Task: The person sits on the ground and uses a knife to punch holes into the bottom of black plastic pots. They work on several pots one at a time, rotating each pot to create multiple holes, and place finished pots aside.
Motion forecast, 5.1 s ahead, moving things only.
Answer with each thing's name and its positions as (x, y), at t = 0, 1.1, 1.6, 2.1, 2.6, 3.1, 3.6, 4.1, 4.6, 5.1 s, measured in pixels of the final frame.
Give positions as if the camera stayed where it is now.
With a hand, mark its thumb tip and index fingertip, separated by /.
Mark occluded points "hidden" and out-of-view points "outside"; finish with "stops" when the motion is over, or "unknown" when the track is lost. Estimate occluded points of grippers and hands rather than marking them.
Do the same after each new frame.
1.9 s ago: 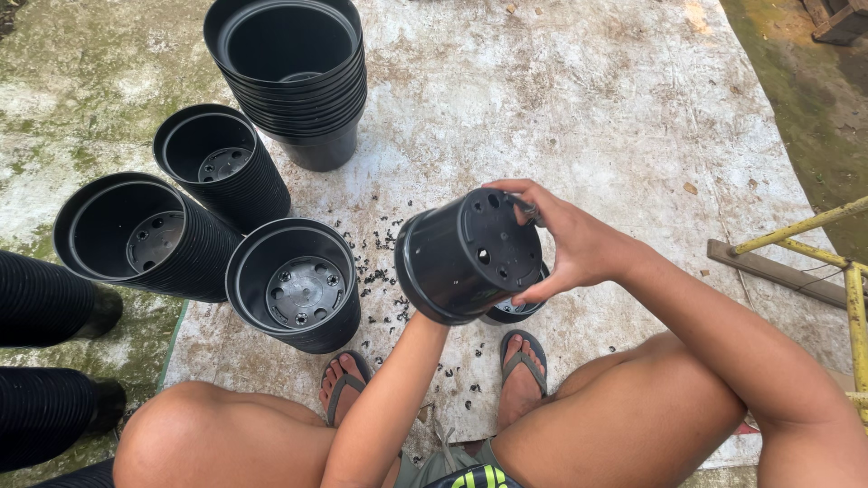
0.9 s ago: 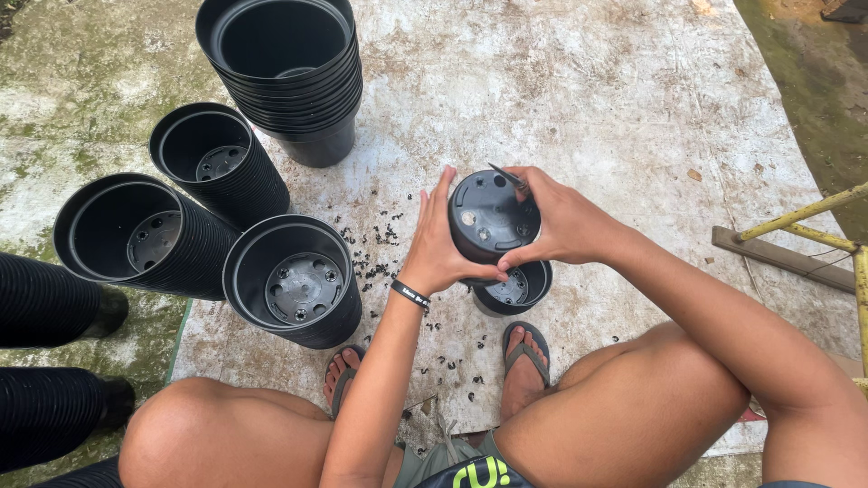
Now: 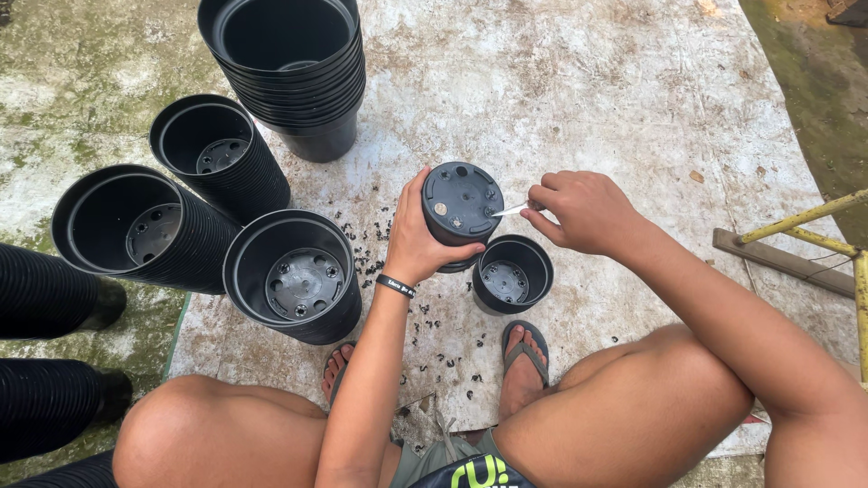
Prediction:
small knife: (519, 209) (515, 214) (512, 228) (514, 220) (521, 240) (513, 218) (516, 234) (509, 235) (511, 237) (511, 218)
left hand: (482, 250)/(425, 167) (487, 252)/(451, 175) (481, 252)/(477, 182) (481, 256)/(450, 177) (471, 252)/(465, 187) (482, 247)/(456, 188) (489, 249)/(465, 198) (490, 248)/(461, 203) (492, 255)/(461, 210) (478, 240)/(424, 202)
right hand: (525, 214)/(541, 209) (512, 218)/(545, 210) (513, 228)/(549, 254) (523, 231)/(539, 221) (514, 229)/(533, 257) (518, 226)/(536, 223) (520, 226)/(530, 255) (510, 232)/(526, 248) (513, 241)/(530, 249) (517, 221)/(525, 247)

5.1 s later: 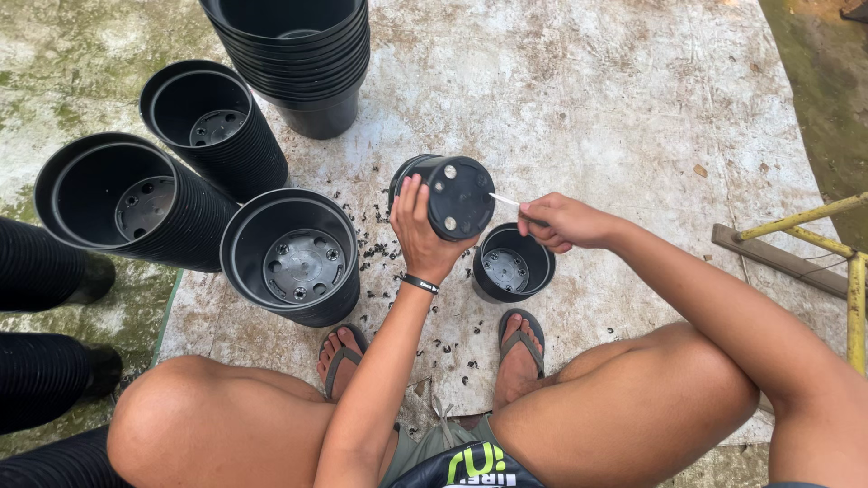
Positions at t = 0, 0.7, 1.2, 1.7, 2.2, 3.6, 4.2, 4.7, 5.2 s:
black plastic pot: (446, 197) (411, 152) (277, 223) (299, 246) stops
black plastic pot: (514, 262) (514, 262) (514, 262) (514, 262) (519, 258) (534, 260) (488, 206) (519, 192) (525, 202)
small knife: (515, 203) (537, 141) (526, 163) (525, 179) (519, 214) (535, 195) (542, 189) (551, 181) (551, 183)
left hand: (481, 226)/(427, 184) (362, 218)/(411, 158) (269, 302)/(335, 191) (529, 260)/(520, 236) (524, 299)/(510, 298) (534, 282)/(534, 272) (448, 172)/(476, 173) (528, 244)/(498, 141) (531, 254)/(506, 147)
right hand: (522, 207)/(528, 234) (530, 157)/(516, 173) (513, 181)/(510, 192) (517, 200)/(528, 197) (527, 240)/(531, 226) (545, 228)/(550, 215) (531, 236)/(551, 214) (556, 194)/(573, 185) (555, 200)/(566, 188)

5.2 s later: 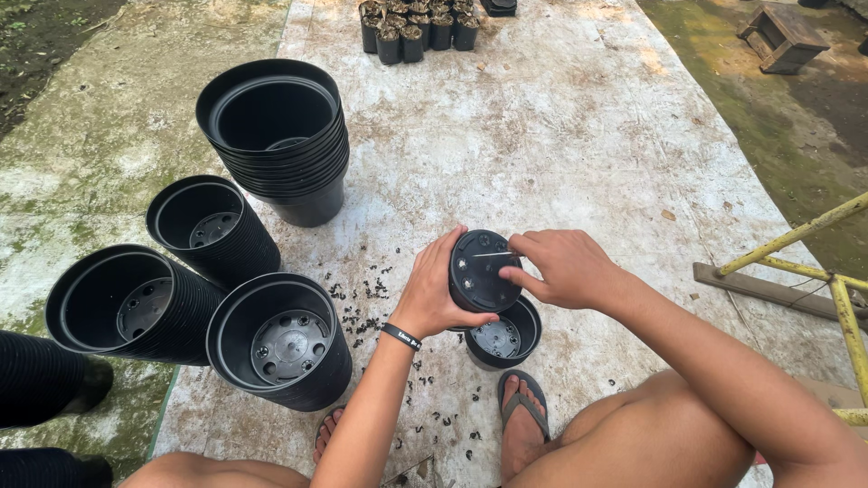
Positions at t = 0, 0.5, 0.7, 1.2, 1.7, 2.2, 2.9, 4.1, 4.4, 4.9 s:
black plastic pot: (483, 272) (487, 284) (475, 286) (447, 271) stops
small knife: (503, 253) (490, 268) (487, 269) (487, 276) (492, 278) (485, 290) (480, 285) (504, 264) (503, 265) (490, 271)
left hand: (495, 321)/(458, 226) (498, 331)/(476, 240) (495, 331)/(474, 244) (471, 320)/(476, 244) (477, 321)/(467, 242) (471, 316)/(476, 245) (472, 314)/(469, 242) (468, 306)/(418, 236) (467, 306)/(421, 233) (467, 308)/(424, 232)
right hand: (508, 269)/(518, 256) (499, 276)/(518, 267) (492, 278)/(515, 267) (491, 280)/(514, 281) (494, 285)/(505, 290) (490, 288)/(510, 310) (489, 295)/(505, 293) (501, 268)/(511, 278) (507, 275)/(511, 267) (508, 273)/(512, 267)

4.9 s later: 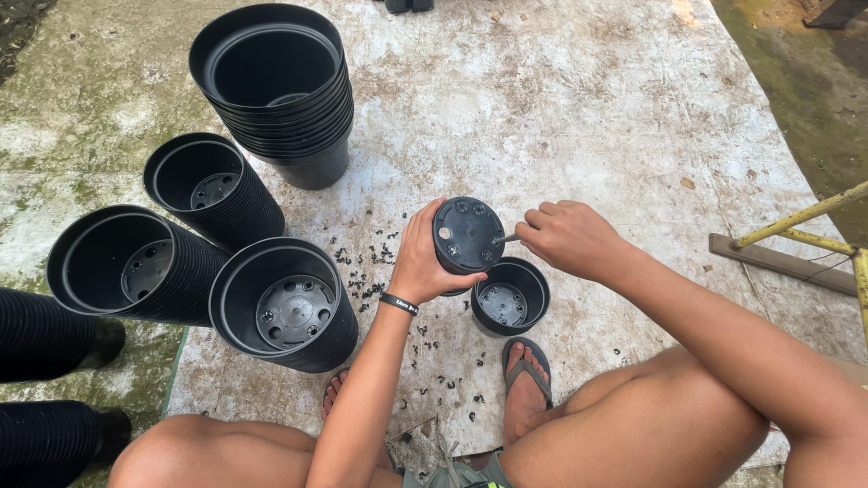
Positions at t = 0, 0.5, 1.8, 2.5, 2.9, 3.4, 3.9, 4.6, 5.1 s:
black plastic pot: (467, 239) (459, 244) (457, 237) (457, 236) (455, 241) (451, 236) (467, 245) (473, 253) (474, 256)
small knife: (510, 239) (505, 248) (504, 243) (505, 246) (504, 259) (503, 251) (514, 257) (520, 228) (511, 229)
left hand: (484, 277)/(441, 197) (482, 287)/(457, 205) (482, 279)/(458, 204) (482, 279)/(455, 204) (481, 283)/(458, 212) (480, 279)/(453, 210) (490, 286)/(467, 222) (490, 295)/(462, 213) (492, 300)/(464, 215)
right hand: (529, 242)/(533, 235) (515, 254)/(531, 239) (529, 253)/(532, 245) (513, 251)/(525, 249) (506, 261)/(526, 268) (507, 262)/(525, 256) (515, 256)/(533, 280) (529, 237)/(533, 231) (525, 240)/(531, 228)

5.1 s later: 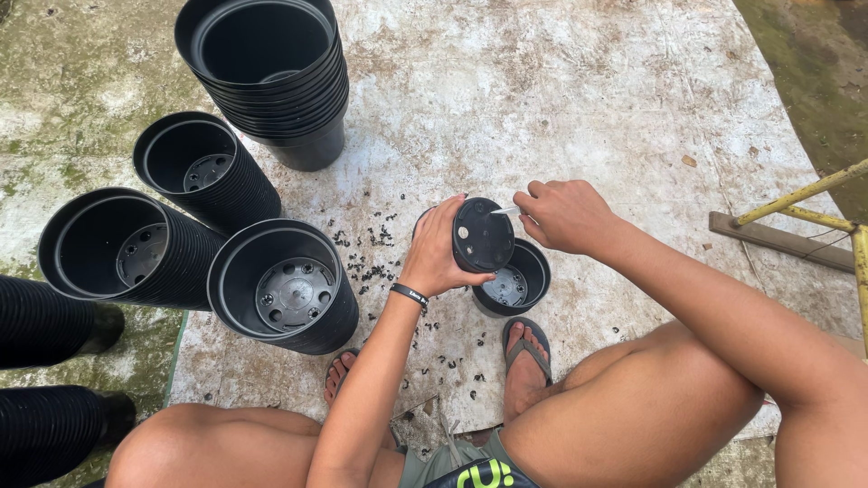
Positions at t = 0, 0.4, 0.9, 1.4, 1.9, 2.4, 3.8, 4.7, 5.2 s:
small knife: (510, 209) (502, 213) (504, 217) (508, 222) (506, 228) (518, 205) (500, 222) (510, 233) (506, 221)
left hand: (491, 280)/(461, 195) (497, 287)/(474, 204) (482, 283)/(485, 212) (490, 281)/(484, 209) (490, 279)/(487, 216) (488, 266)/(448, 194) (491, 266)/(466, 217) (493, 274)/(482, 232) (492, 269)/(450, 208)
right hand: (524, 219)/(530, 207) (515, 224)/(522, 210) (509, 226)/(526, 237) (516, 226)/(530, 221) (503, 234)/(523, 253) (523, 209)/(536, 228) (500, 212)/(511, 247) (509, 220)/(521, 252) (513, 224)/(527, 247)

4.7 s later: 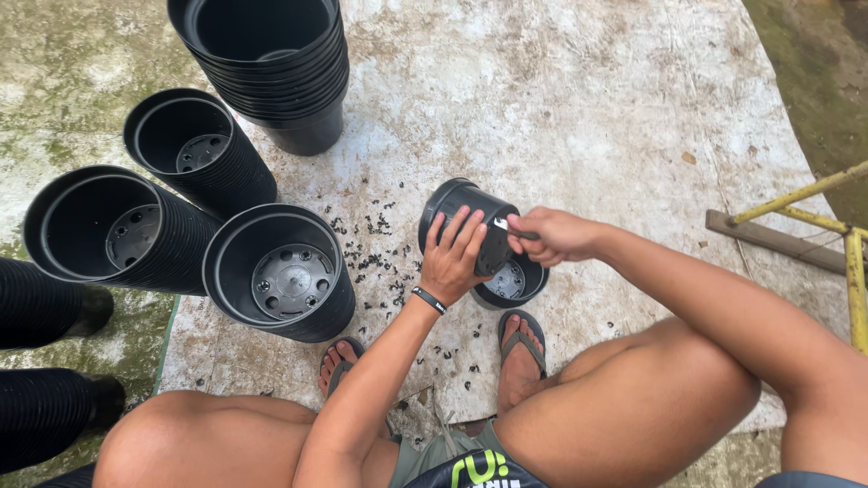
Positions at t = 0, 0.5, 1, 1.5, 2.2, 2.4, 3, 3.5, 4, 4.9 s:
black plastic pot: (469, 226) (466, 227) (467, 220) (467, 217) (463, 215) (464, 215) (450, 208) (443, 194) (440, 195) (443, 201)
small knife: (513, 229) (508, 216) (512, 227) (502, 223) (512, 226) (512, 223) (500, 233) (499, 226) (499, 226) (494, 234)
left hand: (493, 270)/(484, 227) (492, 264)/(452, 202) (491, 252)/(434, 186) (492, 250)/(433, 182) (489, 247)/(429, 181) (489, 250)/(431, 182) (479, 247)/(456, 180) (476, 242)/(453, 179) (480, 235)/(450, 183) (476, 239)/(446, 191)
right hand: (512, 215)/(522, 249) (515, 220)/(529, 243) (515, 238)/(518, 230) (510, 225)/(519, 228) (520, 227)/(531, 225) (524, 229)/(531, 220) (508, 233)/(532, 229) (504, 224)/(519, 252) (501, 224)/(517, 249) (497, 244)/(513, 248)

